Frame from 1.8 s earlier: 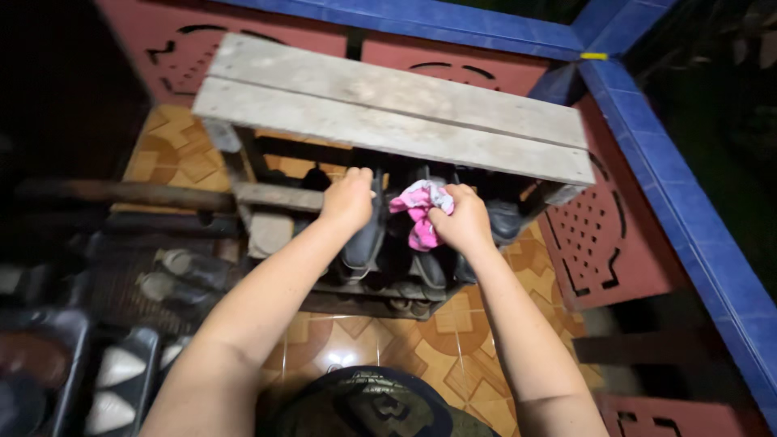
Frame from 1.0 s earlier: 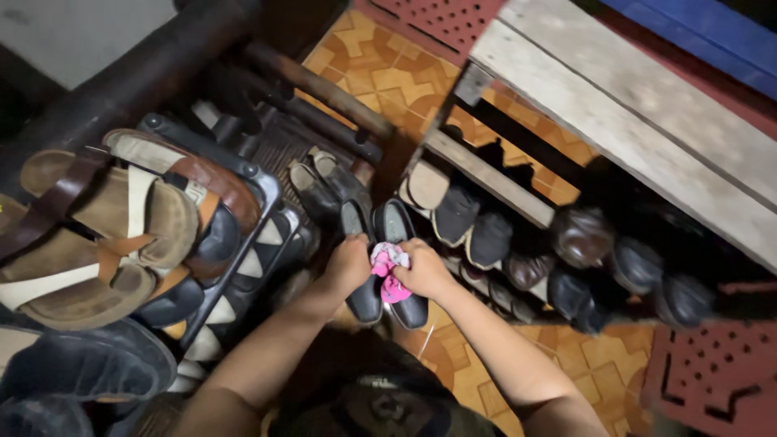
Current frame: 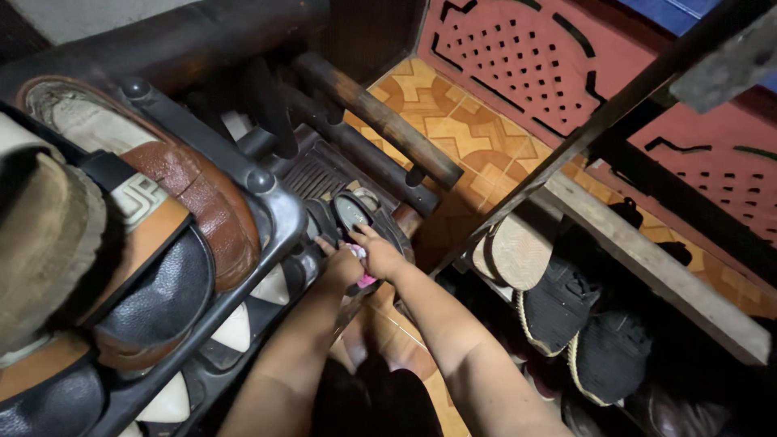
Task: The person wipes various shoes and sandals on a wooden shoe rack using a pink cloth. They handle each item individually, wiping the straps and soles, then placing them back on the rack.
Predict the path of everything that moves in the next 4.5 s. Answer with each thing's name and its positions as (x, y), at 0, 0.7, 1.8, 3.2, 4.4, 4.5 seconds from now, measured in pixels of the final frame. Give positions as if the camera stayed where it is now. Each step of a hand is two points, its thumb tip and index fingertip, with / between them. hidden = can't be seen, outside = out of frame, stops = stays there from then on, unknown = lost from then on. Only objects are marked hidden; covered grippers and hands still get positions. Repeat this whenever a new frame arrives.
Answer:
pink cloth: (361, 265) (425, 296) (660, 362) outside (149, 225) (114, 216)
black loafer: (321, 231) (328, 253) stops
black loafer: (364, 228) (403, 203) stops
tan sandal with brown and white straps: (43, 237) (43, 237) (43, 237) (43, 237) (43, 237) (60, 106)
left hand: (364, 260)/(349, 241) (437, 309)/(429, 277) (575, 266)/(579, 267) outside (60, 189)/outside outside
right hand: (358, 257)/(348, 231) (439, 283)/(435, 277) outside/(771, 269) outside (200, 226)/(156, 156) (170, 213)/(131, 141)

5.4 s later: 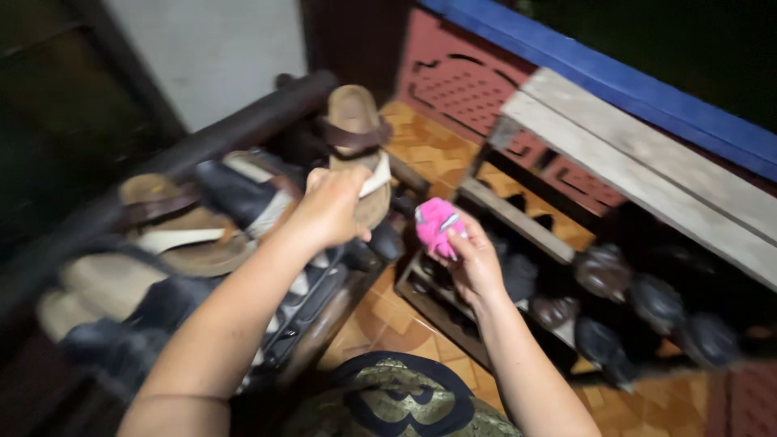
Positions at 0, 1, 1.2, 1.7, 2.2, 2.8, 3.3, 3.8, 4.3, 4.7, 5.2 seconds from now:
pink cloth: (438, 226) (541, 311) (531, 323) (638, 272) (533, 294) (583, 251) (600, 279) (616, 262) (647, 274) (632, 276) (613, 266)
tan sandal with brown and white straps: (358, 152) (499, 299) (483, 298) (511, 288) (508, 247) (522, 261) (549, 245) (578, 261) (582, 254) (595, 255) (593, 253)
left hand: (366, 239)/(367, 183) (523, 271)/(524, 293) (493, 273)/(516, 302) (541, 319)/(549, 319) (521, 287)/(542, 281) (544, 305)/(559, 298) (571, 279)/(583, 274) (566, 220)/(609, 236) (536, 202)/(567, 211) (514, 191)/(574, 208) (514, 188)/(574, 215)
right hand: (451, 231)/(447, 211) (545, 313)/(542, 297) (535, 329)/(531, 316) (635, 290)/(659, 267) (548, 325)/(534, 306) (586, 281)/(576, 251) (606, 317)/(592, 284) (609, 298)/(603, 265) (647, 309)/(647, 278) (634, 306)/(631, 277) (610, 290)/(617, 265)

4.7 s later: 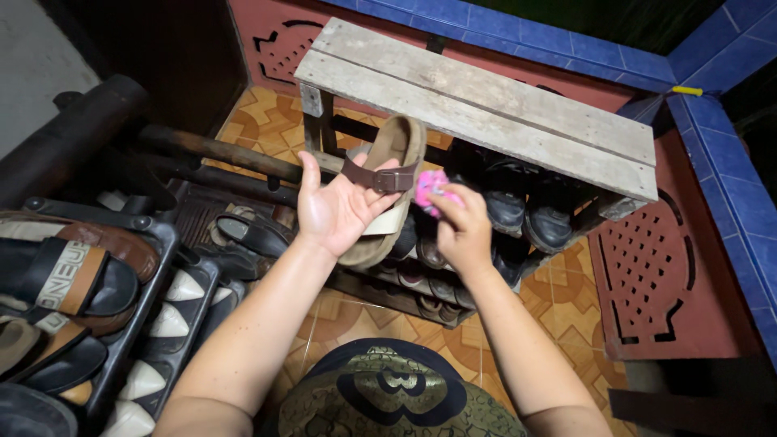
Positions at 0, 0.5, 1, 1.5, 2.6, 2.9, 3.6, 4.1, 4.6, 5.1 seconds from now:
pink cloth: (433, 192) (415, 190) (378, 236) (379, 235) (427, 143) (428, 138) (431, 159) (432, 161) (416, 219) (350, 247)
tan sandal with brown and white straps: (384, 188) (378, 186) (369, 162) (346, 213) (371, 133) (366, 122) (325, 167) (355, 174) (301, 234) (303, 240)
wooden shoe rack: (467, 164) (467, 164) (467, 164) (467, 164) (479, 172) (478, 164) (489, 180) (497, 188) (505, 212) (505, 212)
left hand: (295, 152)/(370, 148) (297, 150)/(365, 155) (299, 147)/(358, 149) (375, 217)/(349, 190) (344, 87)/(351, 103) (349, 76)/(348, 80) (336, 114)/(336, 122) (331, 154)/(339, 156) (330, 223)/(320, 201) (304, 247)/(319, 200)
right hand: (447, 217)/(430, 194) (422, 212)/(416, 188) (395, 246)/(376, 199) (384, 228)/(373, 209) (450, 109)/(435, 116) (447, 110)/(434, 115) (446, 131)/(434, 137) (446, 133)/(434, 139) (418, 236)/(424, 204) (371, 277)/(340, 264)

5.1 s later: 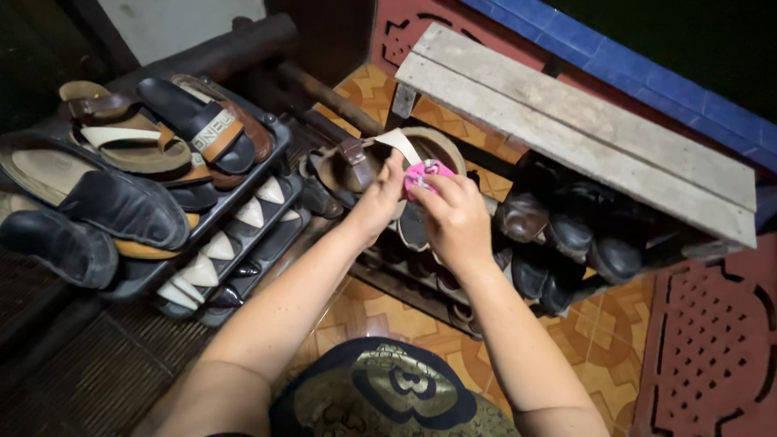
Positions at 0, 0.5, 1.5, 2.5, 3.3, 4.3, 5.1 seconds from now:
pink cloth: (425, 177) (430, 195) (432, 193) (570, 213) (603, 218) (612, 265) (644, 262)
tan sandal with brown and white straps: (388, 164) (406, 172) (394, 162) (532, 192) (556, 215) (599, 230) (590, 224)
left hand: (392, 163)/(410, 142) (329, 150)/(398, 150) (339, 160)/(394, 159) (484, 134)/(533, 158) (525, 153)/(567, 198) (575, 213)/(602, 235) (531, 190)/(564, 222)
right hand: (432, 210)/(414, 185) (427, 220)/(423, 197) (433, 203)/(432, 171) (568, 233)/(572, 210) (585, 247)/(602, 221) (607, 271)/(613, 250) (636, 261)/(648, 248)

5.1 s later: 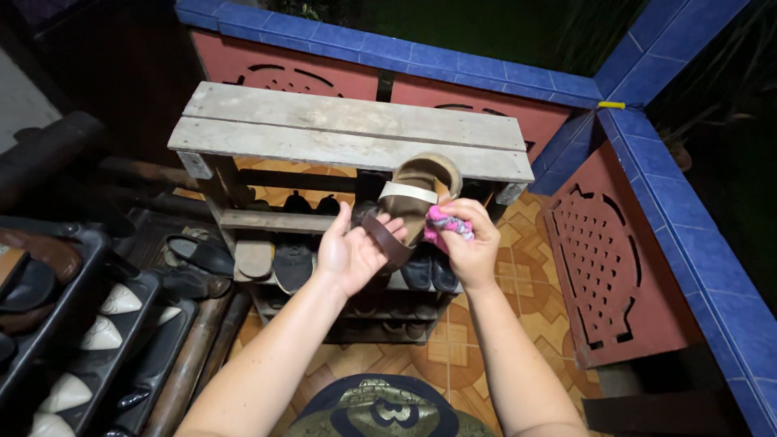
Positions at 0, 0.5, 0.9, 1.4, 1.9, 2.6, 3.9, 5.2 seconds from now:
pink cloth: (447, 226) (443, 224) (383, 244) (390, 227) (375, 292) (390, 279) (358, 297) (409, 226)
tan sandal with brown and white straps: (407, 209) (384, 221) (387, 220) (375, 216) (370, 222) (378, 224) (368, 210) (345, 247)
left hand: (339, 203)/(390, 216) (340, 190)/(406, 195) (326, 191)/(404, 195) (331, 190)/(406, 193) (303, 191)/(379, 194) (365, 209)/(390, 196) (316, 193)/(353, 182) (391, 271)/(389, 274)
right hand: (443, 227)/(442, 212) (439, 229)/(440, 208) (388, 263)/(374, 237) (395, 244)/(390, 217) (369, 293)/(372, 264) (387, 280)/(384, 261) (381, 305)/(363, 290) (414, 247)/(408, 228)

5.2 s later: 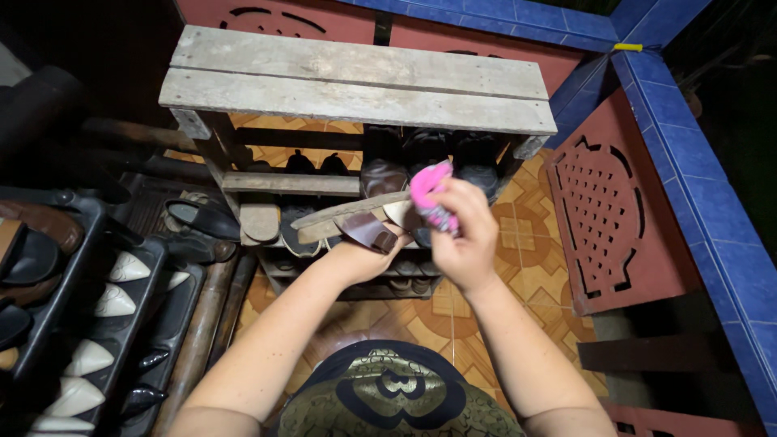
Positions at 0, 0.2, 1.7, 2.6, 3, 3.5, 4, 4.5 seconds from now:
pink cloth: (433, 197) (408, 220) (445, 234) (536, 154) (530, 103) (552, 99) (439, 165) (231, 214)
tan sandal with brown and white straps: (362, 218) (361, 220) (388, 214) (534, 87) (531, 62) (537, 70) (515, 81) hidden
left hand: (408, 240)/(405, 243) (402, 234)/(411, 221) (396, 203)/(419, 210) (492, 153)/(497, 124) (490, 173)/(499, 129) (510, 152)/(510, 113) (436, 179)/(422, 142) (223, 224)/(210, 197)
right hand: (438, 219)/(433, 199) (431, 240)/(413, 218) (449, 249)/(443, 230) (543, 149)/(544, 136) (534, 96)/(534, 91) (562, 92)/(559, 80) (457, 153)/(443, 144) (240, 202)/(227, 194)

